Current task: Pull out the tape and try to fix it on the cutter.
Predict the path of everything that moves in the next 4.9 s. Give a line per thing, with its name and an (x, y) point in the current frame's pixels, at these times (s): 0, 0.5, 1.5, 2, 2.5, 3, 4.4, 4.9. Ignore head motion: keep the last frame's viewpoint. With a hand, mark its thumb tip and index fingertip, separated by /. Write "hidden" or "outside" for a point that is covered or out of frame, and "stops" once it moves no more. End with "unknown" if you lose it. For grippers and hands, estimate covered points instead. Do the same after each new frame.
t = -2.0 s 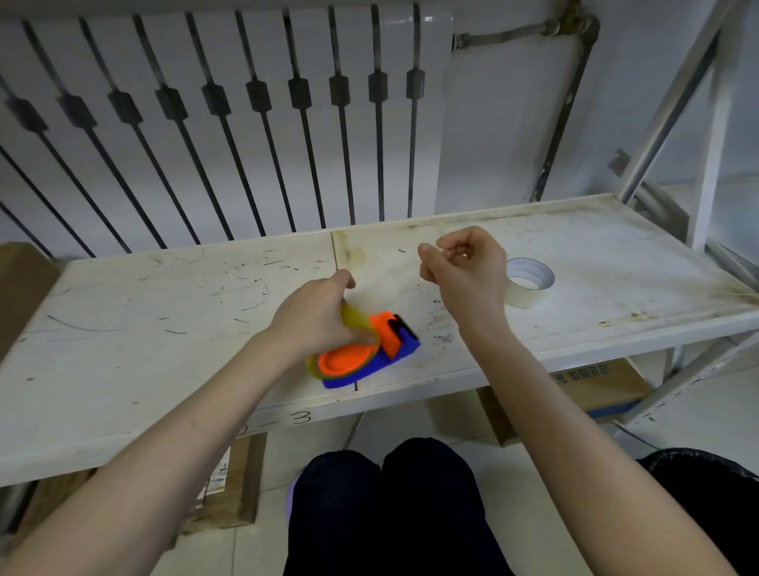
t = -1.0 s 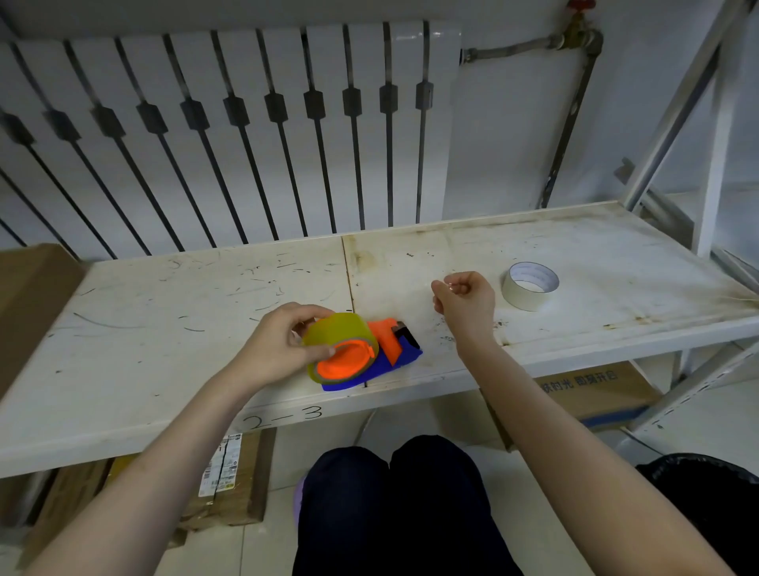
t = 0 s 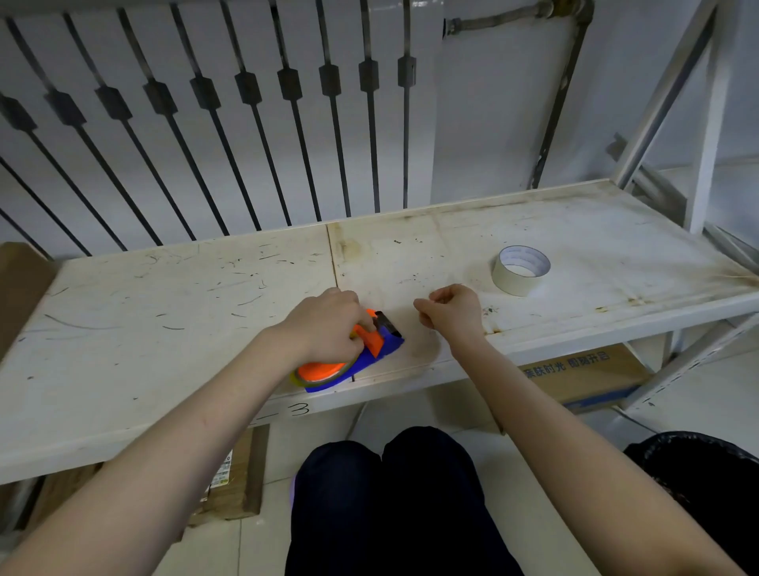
left hand: (360, 338)/(381, 326) (365, 330)/(384, 329) (365, 325)/(374, 323) (363, 324)/(377, 306) (366, 319)/(365, 324) (365, 318)/(360, 325) (379, 337)/(364, 333) (383, 342)/(378, 316)
right hand: (419, 303)/(431, 300) (420, 309)/(426, 306) (404, 279)/(413, 276) (381, 272)/(389, 273) (384, 271)/(389, 273) (362, 259)/(368, 261) (405, 301)/(407, 308) (407, 299)/(412, 302)

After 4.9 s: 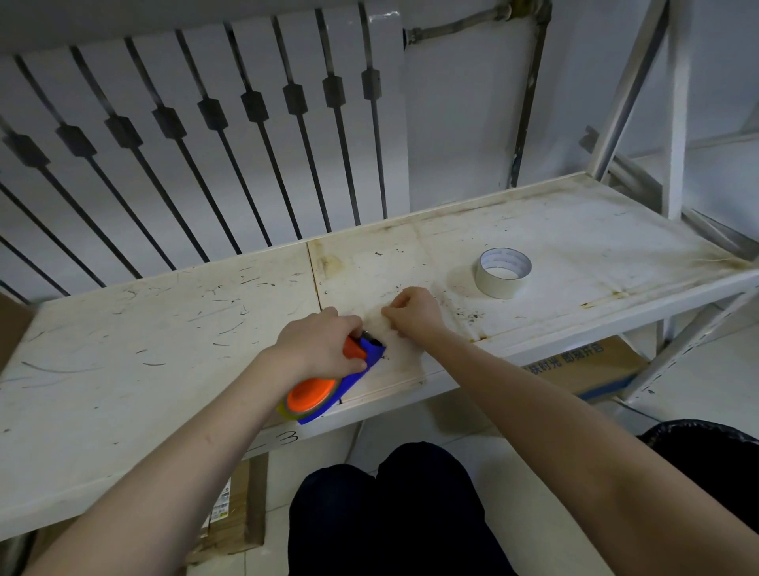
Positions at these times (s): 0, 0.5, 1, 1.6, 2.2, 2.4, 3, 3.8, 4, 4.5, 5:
blue and orange tape dispenser with yellowish tape roll: (328, 379) (329, 379) (323, 373) (329, 372) (333, 374) (330, 370) (319, 344) (308, 341) stops
left hand: (367, 360)/(361, 334) (364, 361)/(364, 324) (354, 351)/(347, 319) (340, 329)/(345, 307) (389, 351)/(353, 335) (374, 346)/(349, 329) (353, 326)/(334, 292) (333, 326)/(316, 289) stops
right hand: (390, 312)/(395, 315) (390, 287)/(391, 290) (376, 270)/(376, 273) (380, 307)/(391, 309) (387, 305)/(394, 307) (389, 300)/(397, 306) (375, 273)/(383, 283) (341, 293)/(349, 314) (338, 293)/(350, 319) (340, 295)/(339, 321) (340, 309)/(343, 333)

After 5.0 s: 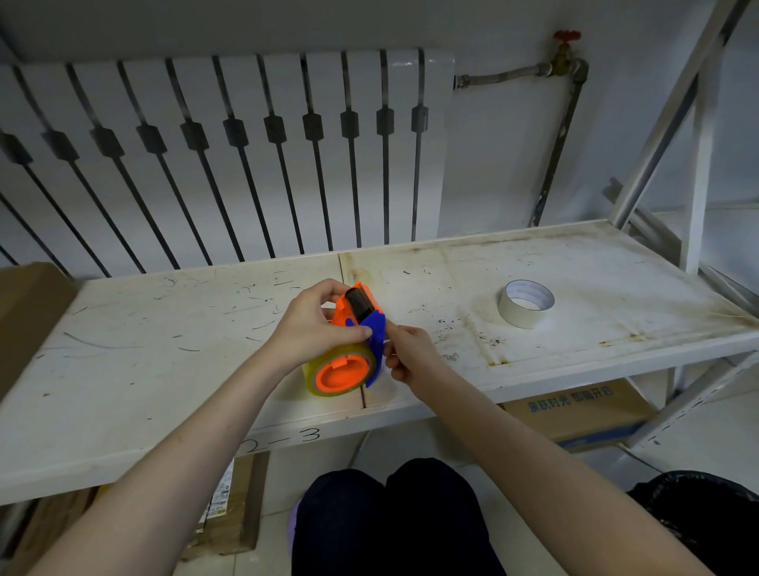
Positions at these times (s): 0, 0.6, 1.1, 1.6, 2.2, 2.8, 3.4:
blue and orange tape dispenser with yellowish tape roll: (347, 343) (364, 345) (363, 326) (406, 318) (420, 314) (429, 310) (433, 307)
left hand: (373, 327)/(359, 293) (379, 345)/(366, 313) (361, 338)/(354, 334) (416, 323)/(396, 324) (419, 329)/(409, 329) (417, 329)/(406, 309) (421, 339)/(420, 308)
right hand: (376, 318)/(376, 341) (383, 370)/(385, 348) (377, 354)/(391, 359) (420, 315)/(444, 337) (435, 356)/(435, 337) (446, 356)/(434, 331) (447, 350)/(439, 325)

